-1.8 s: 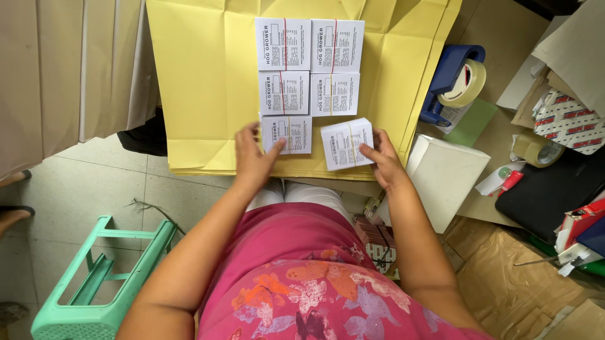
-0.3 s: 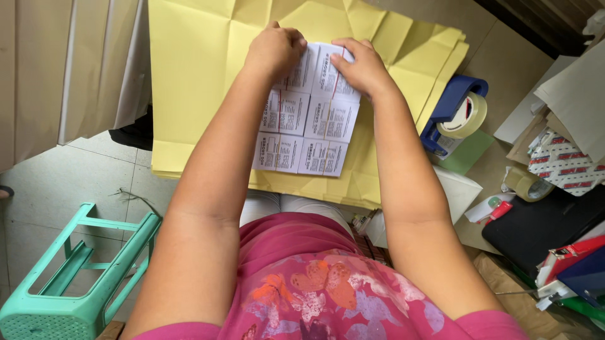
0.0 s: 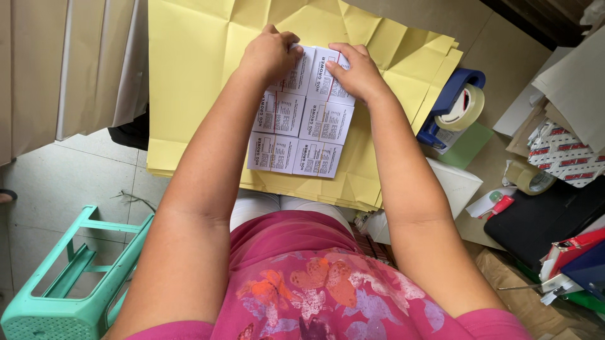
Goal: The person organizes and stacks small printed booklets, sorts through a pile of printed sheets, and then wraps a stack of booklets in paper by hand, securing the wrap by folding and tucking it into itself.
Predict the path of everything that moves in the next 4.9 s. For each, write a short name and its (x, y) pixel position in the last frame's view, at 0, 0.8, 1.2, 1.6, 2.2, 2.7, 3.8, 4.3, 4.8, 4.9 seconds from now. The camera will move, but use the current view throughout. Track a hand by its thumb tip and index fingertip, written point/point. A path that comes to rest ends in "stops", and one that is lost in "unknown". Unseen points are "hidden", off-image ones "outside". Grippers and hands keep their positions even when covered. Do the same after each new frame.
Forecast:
small bunch of loose printed labels: hidden hidden hidden hidden (330, 121) (327, 123) (359, 178) (366, 192) (372, 196) (370, 196)
left hand: (302, 47)/(296, 36) (320, 175)/(321, 173) (327, 176)/(320, 143) (310, 153)/(310, 148) (315, 172)/(329, 154) (322, 167)/(338, 151) (361, 190)/(350, 165) (379, 218)/(366, 179) (382, 234)/(374, 183) (384, 234)/(378, 182)
right hand: (329, 63)/(332, 46) (325, 179)/(341, 155) (335, 172)/(351, 144) (328, 144)/(331, 127) (328, 140)/(331, 140) (333, 136)/(333, 135) (355, 218)/(359, 207) (378, 232)/(374, 222) (389, 225)/(391, 221) (387, 228)/(381, 217)

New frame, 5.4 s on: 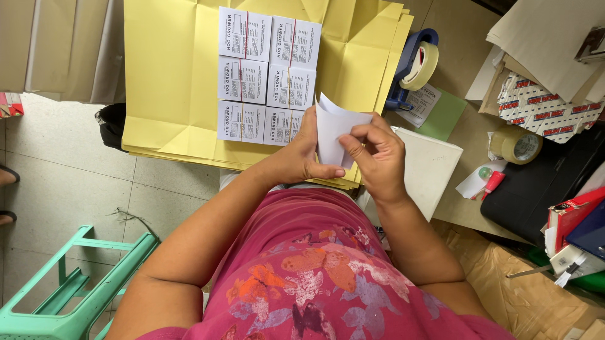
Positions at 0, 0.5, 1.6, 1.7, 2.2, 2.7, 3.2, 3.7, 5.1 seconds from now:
small bunch of loose printed labels: (338, 132) (464, 103) (414, 108) stops
small bunch of loose printed labels: hidden hidden (251, 31) (251, 32) (251, 32) (226, 9) (296, 110) (316, 138) (298, 155)
left hand: (346, 172)/(330, 108) (263, 102)/(246, 92) (219, 40)/(230, 45) (232, 49)/(233, 57) (234, 40)/(230, 41) (210, 13)/(206, 2) (290, 110)/(287, 91) (312, 155)/(306, 124) (283, 163)/(285, 133)
right hand: (342, 135)/(348, 143) (472, 107)/(474, 97) (267, 90)/(264, 61) (266, 91)/(262, 63) (271, 84)/(245, 73) (275, 79)/(243, 63) (300, 107)/(301, 80) (325, 131)/(330, 103) (341, 148)/(337, 132)

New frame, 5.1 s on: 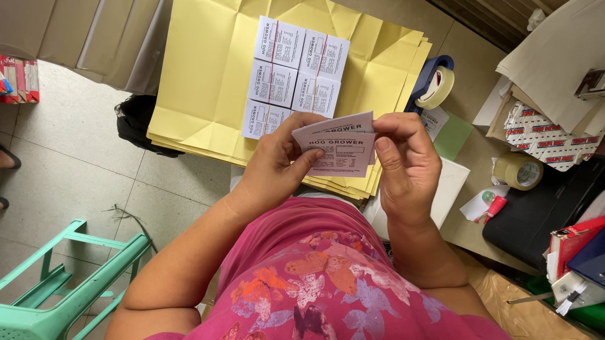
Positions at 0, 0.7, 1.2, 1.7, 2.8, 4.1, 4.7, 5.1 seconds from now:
small bunch of loose printed labels: (337, 144) (345, 149) (346, 149) (347, 151) (338, 151) (341, 146) (340, 151) (416, 120)
left hand: (320, 152)/(326, 123) (323, 144)/(316, 96) (332, 142)/(318, 91) (332, 144)/(319, 93) (319, 144)/(310, 93) (324, 140)/(318, 93) (325, 145)/(329, 106) (348, 150)/(328, 117)
right hand: (382, 137)/(378, 124) (377, 149)/(386, 144) (380, 158)/(395, 135) (377, 160)/(392, 137) (353, 177)/(353, 159) (364, 170)/(356, 153) (364, 162)/(363, 164) (422, 129)/(480, 109)

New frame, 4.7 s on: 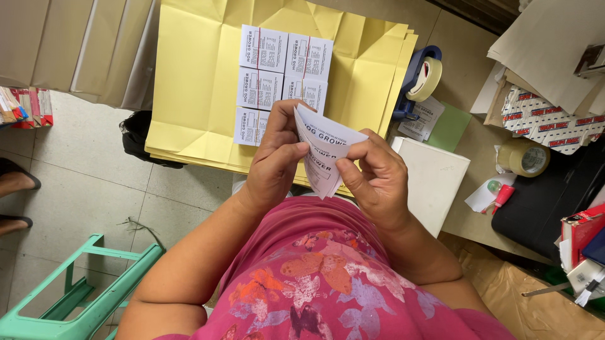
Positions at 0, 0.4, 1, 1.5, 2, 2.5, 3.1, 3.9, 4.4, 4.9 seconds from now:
small bunch of loose printed labels: (325, 151) (405, 114) (435, 117) stops
loose printed label: hidden hidden hidden hidden hidden (306, 98) (309, 97) (370, 106) (432, 97) (434, 114)
left hand: (303, 147)/(304, 108) (334, 150)/(312, 119) (302, 142)/(291, 119) (300, 133)/(290, 104) (304, 134)/(291, 104) (295, 147)/(281, 110) (291, 151)/(301, 123) (286, 159)/(301, 124) (305, 135)/(306, 118) (319, 124)/(318, 106)
right hand: (343, 161)/(343, 163) (409, 123)/(464, 98) (446, 131)/(470, 121) (295, 131)/(300, 103) (301, 121)/(303, 96) (309, 121)/(324, 80) (305, 100)/(321, 92) (371, 114)/(370, 121) (429, 115)/(428, 112) (407, 137)/(404, 143)

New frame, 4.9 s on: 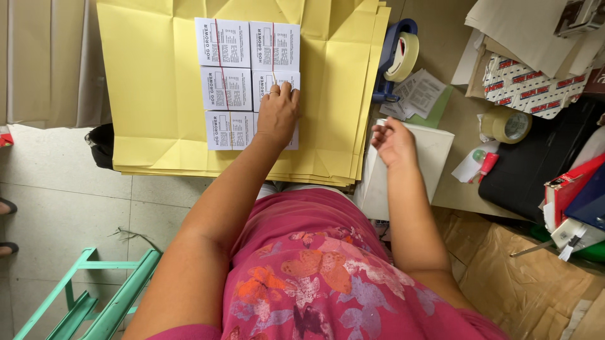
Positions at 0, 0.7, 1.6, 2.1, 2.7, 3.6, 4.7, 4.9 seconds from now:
left hand: (296, 117)/(292, 98) (251, 142)/(245, 126) (68, 337)/(52, 337) outside outside unknown
right hand: (389, 119)/(386, 125) (264, 135)/(263, 131) (81, 263)/(81, 249) outside outside outside outside outside

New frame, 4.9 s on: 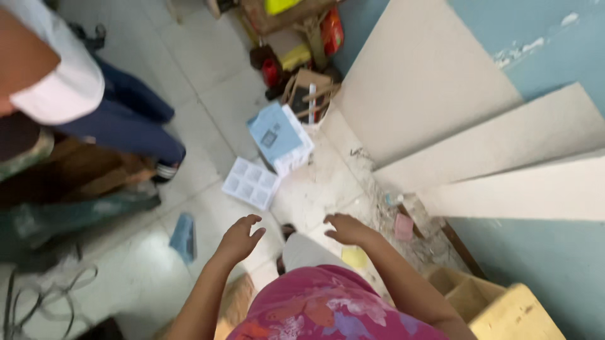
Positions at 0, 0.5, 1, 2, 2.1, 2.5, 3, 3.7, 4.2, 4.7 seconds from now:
left hand: (262, 231)/(259, 221) (198, 104)/(199, 103) outside outside outside outside outside outside outside outside
right hand: (327, 232)/(326, 223) (252, 83)/(252, 77) outside unknown

